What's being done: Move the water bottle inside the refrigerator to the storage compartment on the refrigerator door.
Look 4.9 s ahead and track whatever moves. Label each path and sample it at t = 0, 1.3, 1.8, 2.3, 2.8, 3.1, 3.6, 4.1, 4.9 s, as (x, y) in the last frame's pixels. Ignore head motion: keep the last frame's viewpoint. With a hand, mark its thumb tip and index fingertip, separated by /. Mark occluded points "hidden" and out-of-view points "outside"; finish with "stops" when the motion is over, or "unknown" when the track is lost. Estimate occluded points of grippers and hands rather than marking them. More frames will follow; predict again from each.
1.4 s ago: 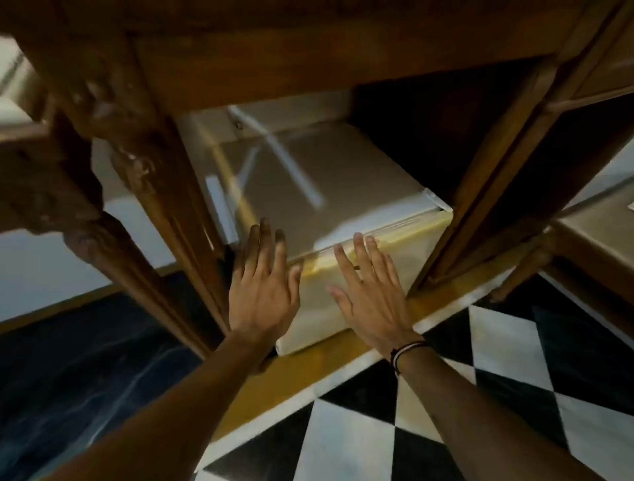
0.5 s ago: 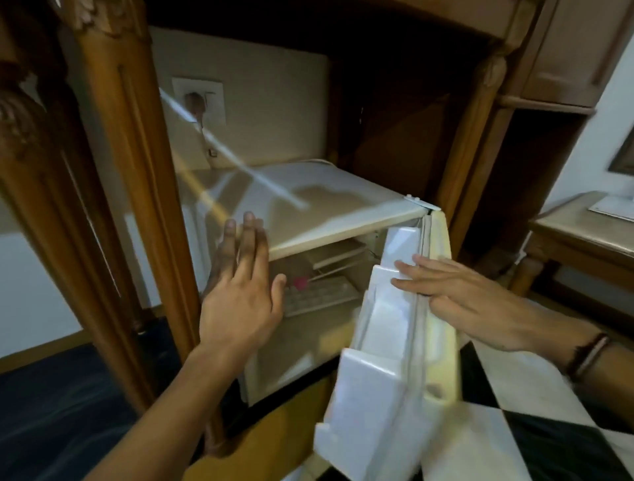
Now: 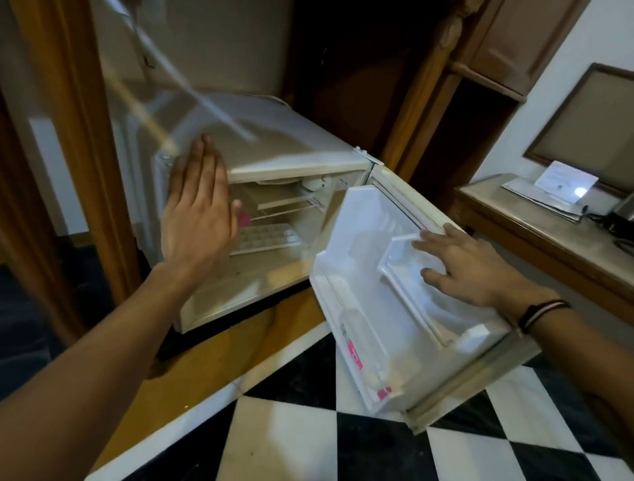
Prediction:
mini refrigerator door: (421, 303) (441, 285) stops
pink-capped water bottle: (363, 352) (374, 312) (358, 271) (355, 268) stops
pink-capped water bottle: (242, 206) (242, 206) (242, 206) (242, 206) (242, 206) (242, 206) (247, 205) (324, 231) (377, 276)
left hand: (231, 194)/(204, 146) (229, 181)/(198, 139) (234, 184)/(203, 136) (233, 184)/(203, 137) (227, 177)/(200, 128) (227, 178)/(200, 129) (230, 182)/(203, 132) (233, 182)/(201, 132) (241, 186)/(202, 133)
right hand: (425, 270)/(416, 241) (380, 300)/(383, 280) (361, 241)/(374, 245) (357, 240)/(371, 245) (357, 234)/(371, 226) (260, 231)/(268, 225) (254, 220)/(250, 220) (350, 204)/(344, 200) (382, 242)/(380, 235)

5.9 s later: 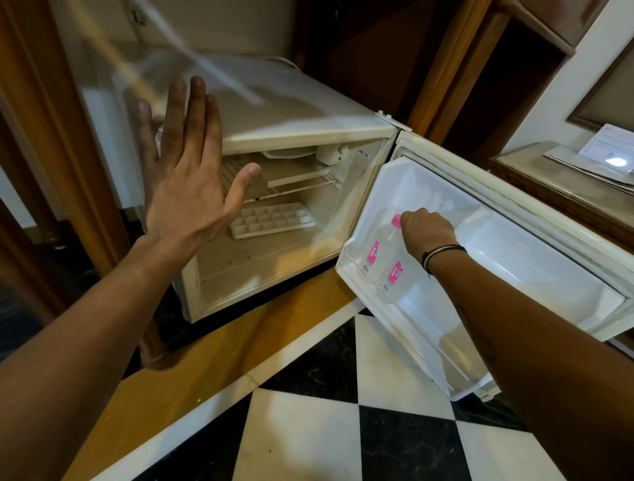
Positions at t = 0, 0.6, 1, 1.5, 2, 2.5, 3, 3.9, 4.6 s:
pink-capped water bottle: hidden hidden hidden hidden hidden (338, 241) (433, 282) (423, 294) (425, 291)
left hand: (256, 160)/(202, 88) (261, 163)/(201, 89) (240, 154)/(201, 87) (220, 147)/(196, 87) (224, 157)/(202, 95) (229, 155)/(199, 88) (236, 155)/(199, 91) (237, 158)/(200, 101) (237, 162)/(201, 98)
right hand: (408, 234)/(405, 216) (409, 229)/(414, 219) (318, 200)/(330, 197) (214, 187)/(226, 179) (249, 198)/(253, 192) (355, 212)/(352, 201) (427, 232)/(415, 224) (420, 272)/(426, 256) (462, 203)/(479, 177)

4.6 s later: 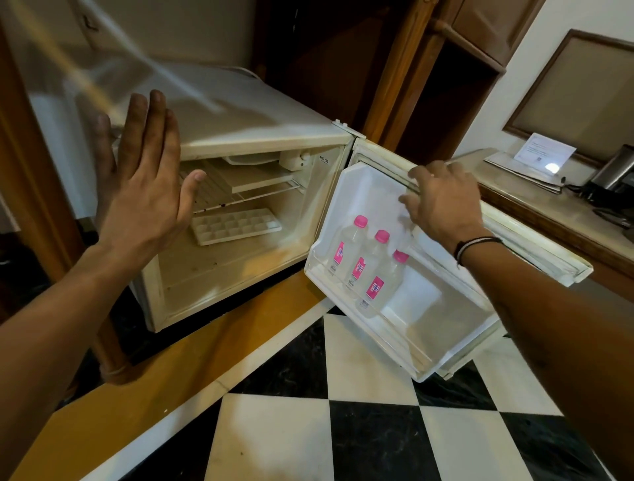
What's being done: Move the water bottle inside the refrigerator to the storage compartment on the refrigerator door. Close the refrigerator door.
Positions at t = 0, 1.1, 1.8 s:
mini refrigerator door: (431, 263) (269, 258) (280, 148)
left hand: (198, 166)/(158, 105) (179, 129)/(170, 124) (201, 148)/(166, 134)
right hand: (410, 201)/(424, 179) (300, 168)/(300, 162) (245, 135)/(248, 125)

